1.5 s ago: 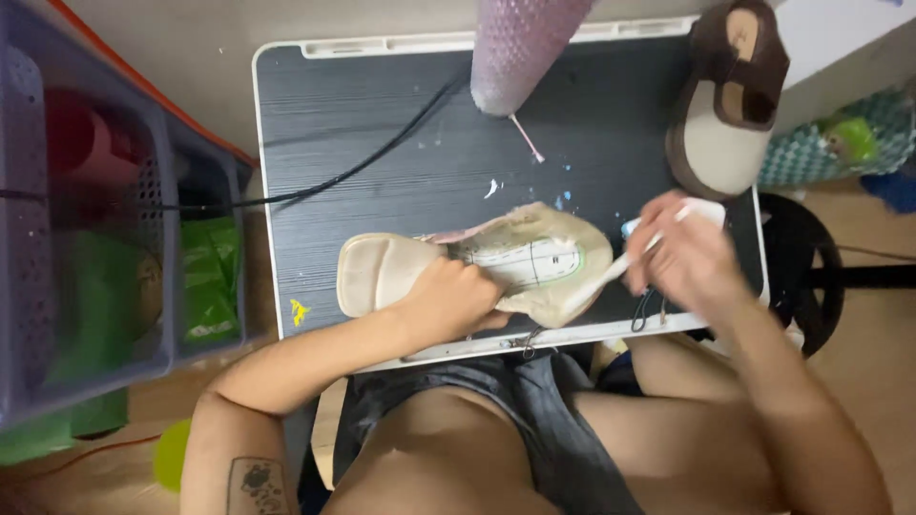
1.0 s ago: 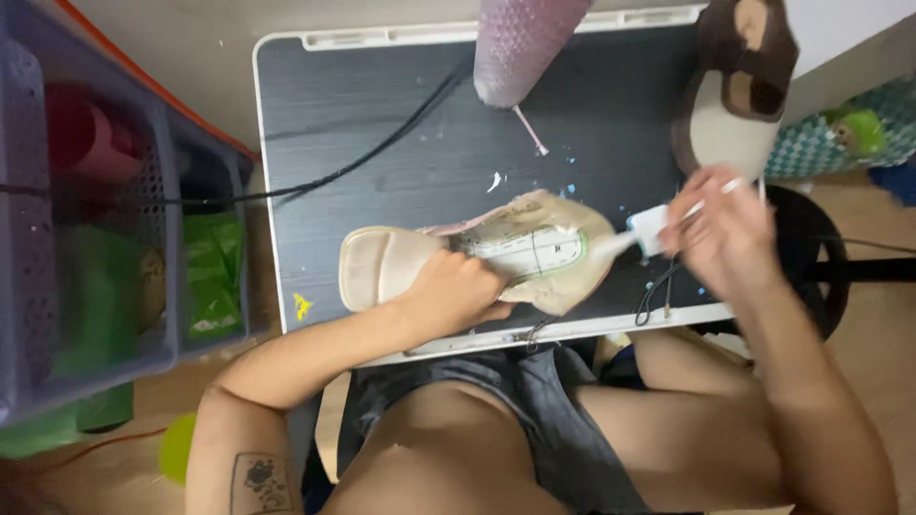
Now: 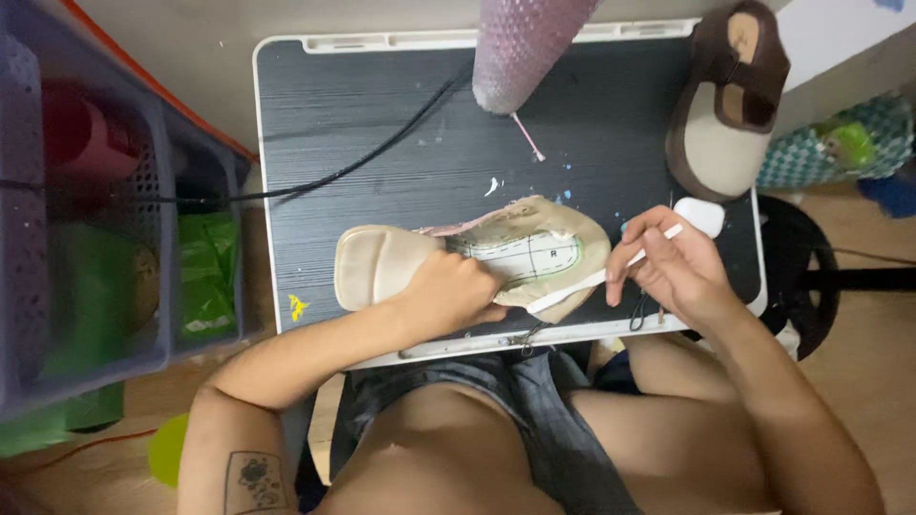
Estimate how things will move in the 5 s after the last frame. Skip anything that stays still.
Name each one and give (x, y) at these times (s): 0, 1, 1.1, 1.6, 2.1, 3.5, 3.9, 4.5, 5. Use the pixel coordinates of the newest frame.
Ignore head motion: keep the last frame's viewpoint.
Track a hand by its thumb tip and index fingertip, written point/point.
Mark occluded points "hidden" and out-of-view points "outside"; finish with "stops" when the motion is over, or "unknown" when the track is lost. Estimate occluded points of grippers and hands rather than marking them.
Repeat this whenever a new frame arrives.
white toothbrush: (607, 273) (623, 258) (644, 239) (621, 263) (610, 273) (651, 242) (609, 280) (605, 283) (630, 257)
right hand: (669, 225)/(643, 224) (668, 218)/(649, 224) (685, 204)/(665, 209) (677, 218)/(652, 219) (675, 226)/(647, 225) (692, 201)/(670, 210) (665, 222)/(637, 227) (667, 229)/(637, 231) (676, 220)/(653, 223)

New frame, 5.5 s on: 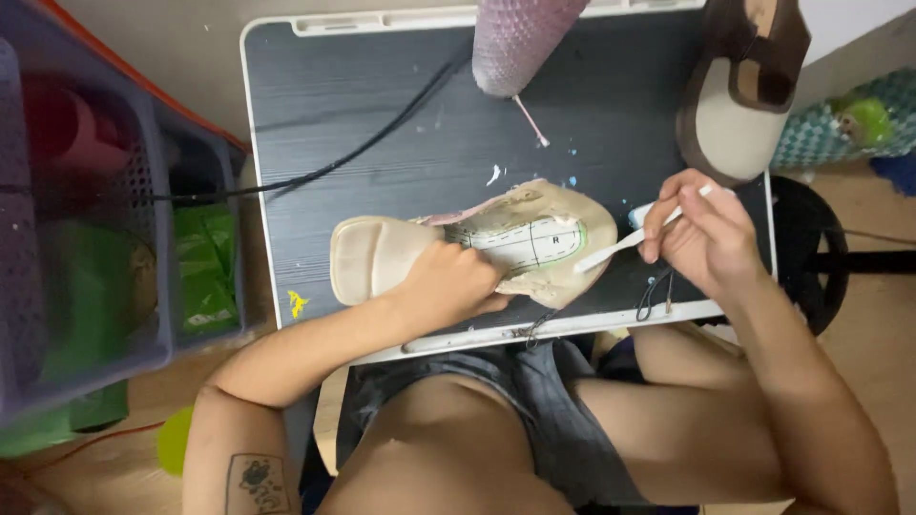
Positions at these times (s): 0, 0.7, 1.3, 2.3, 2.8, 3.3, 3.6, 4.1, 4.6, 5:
white toothbrush: (643, 233) (605, 273) (605, 275) (647, 238) (618, 268) (626, 261) (636, 256) (662, 234) (647, 240) (626, 252)
right hand: (676, 198)/(656, 202) (669, 216)/(637, 215) (656, 222)/(634, 227) (681, 208)/(659, 206) (669, 220)/(644, 224) (683, 214)/(656, 215) (691, 211)/(662, 217) (710, 198)/(680, 201) (691, 206)/(660, 210) (685, 214)/(652, 208)

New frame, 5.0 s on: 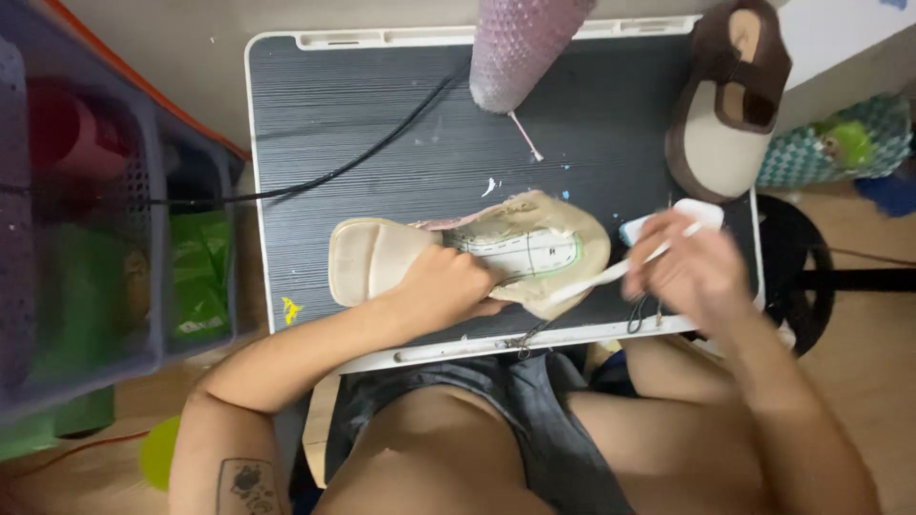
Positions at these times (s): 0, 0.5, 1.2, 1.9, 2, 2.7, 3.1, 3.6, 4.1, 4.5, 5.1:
white toothbrush: (623, 267) (639, 246) (607, 276) (608, 278) (625, 265) (609, 285) (636, 260) (610, 288) (604, 289) (637, 248) (637, 283)
right hand: (679, 231)/(648, 225) (680, 221)/(647, 217) (670, 232)/(633, 234) (664, 238)/(630, 244) (674, 228)/(647, 232) (668, 245)/(639, 249) (679, 232)/(647, 231) (665, 250)/(630, 255) (662, 249)/(635, 253) (681, 226)/(655, 225) (695, 269)/(653, 263)

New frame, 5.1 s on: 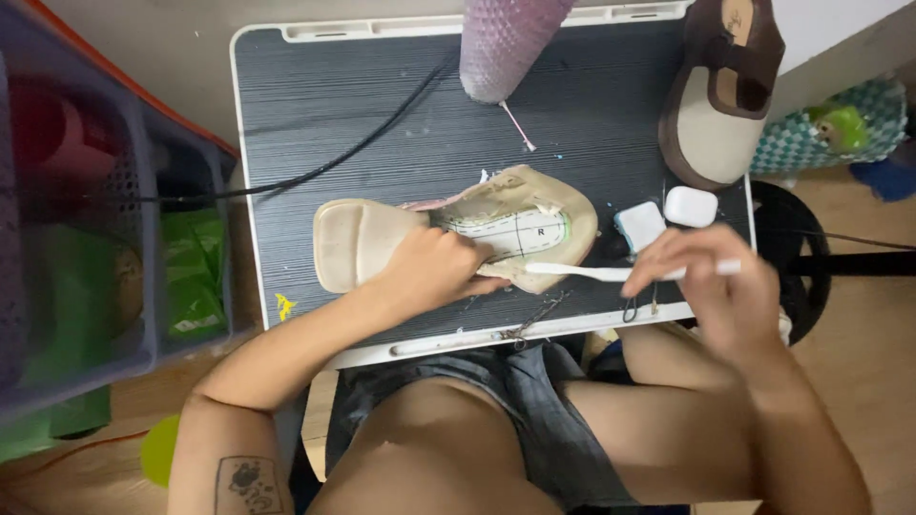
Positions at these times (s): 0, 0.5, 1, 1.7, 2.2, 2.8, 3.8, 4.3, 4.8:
pink and cream sneaker: (468, 236) (471, 236) (472, 237) (468, 237) (468, 246) (473, 235) (474, 174) (474, 169) (485, 179)
white toothbrush: (631, 273) (612, 275) (593, 270) (576, 274) (586, 280) (605, 278) (565, 235) (547, 227) (538, 235)
left hand: (492, 287)/(474, 264) (493, 284)/(478, 261) (494, 287)/(479, 261) (487, 282)/(475, 268) (515, 313)/(491, 266) (489, 211)/(490, 174) (511, 137)/(508, 121) (492, 167)/(518, 121) (517, 194)/(540, 118)
right hand: (688, 258)/(647, 252) (639, 283)/(625, 235) (630, 269)/(604, 228) (602, 270)/(597, 231) (643, 258)/(608, 223) (613, 276)/(591, 229) (585, 288)/(574, 275) (562, 282)/(553, 269) (522, 273)/(524, 269)

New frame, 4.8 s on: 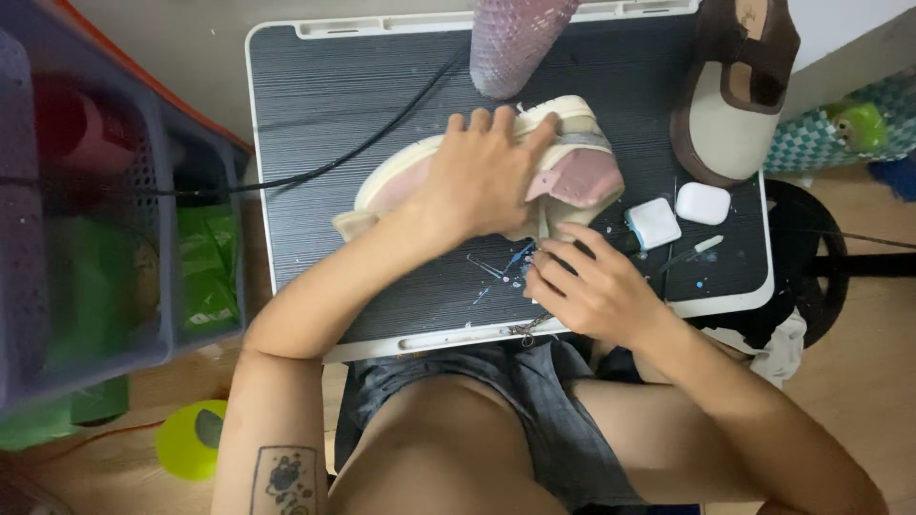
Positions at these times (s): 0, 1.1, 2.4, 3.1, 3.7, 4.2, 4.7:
white toothbrush: (544, 233) hidden hidden (548, 271) hidden hidden hidden
left hand: (524, 192)/(549, 115) (538, 200)/(558, 123) (536, 169)/(567, 118) (523, 178)/(563, 126) (531, 167)/(562, 127) (524, 174)/(565, 130) (529, 164)/(568, 132)
right hand: (527, 271)/(529, 268) (536, 266)/(540, 276) (556, 272)/(556, 271) (538, 292)/(538, 303) (547, 268)/(553, 269) (546, 268)/(554, 268) (541, 273)/(550, 278)

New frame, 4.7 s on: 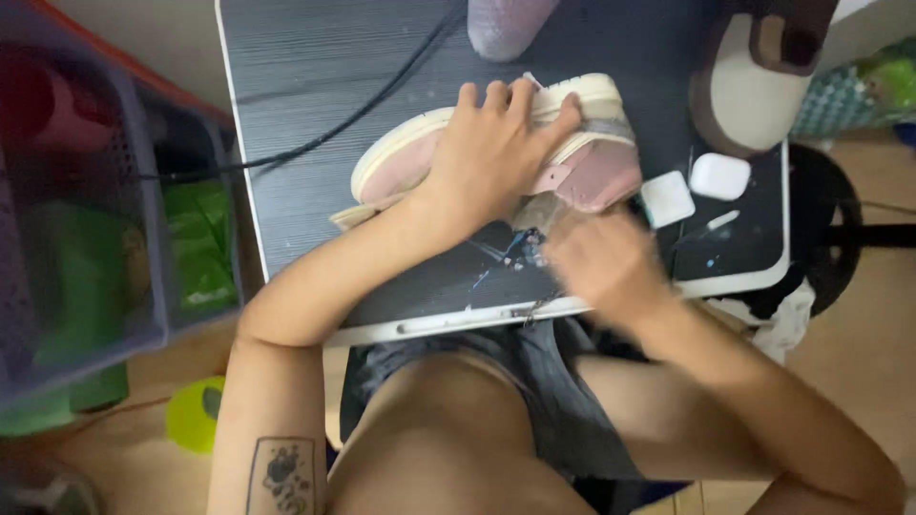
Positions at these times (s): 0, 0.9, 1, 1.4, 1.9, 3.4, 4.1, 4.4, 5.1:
pink and cream sneaker: (498, 159) (495, 175) (493, 174) (493, 180) (487, 172) (480, 171) (481, 164) stops
white toothbrush: hidden (539, 252) (542, 256) (566, 246) (555, 266) (559, 271) (557, 260) (549, 277) (563, 264)
right hand: (542, 262)/(552, 266) (513, 289)/(533, 304) (517, 290)/(524, 309) (542, 280)/(550, 287) (540, 298)/(544, 299) (535, 319)/(543, 316) (536, 298)/(538, 292) (538, 313)/(539, 311) (537, 316)/(544, 310)

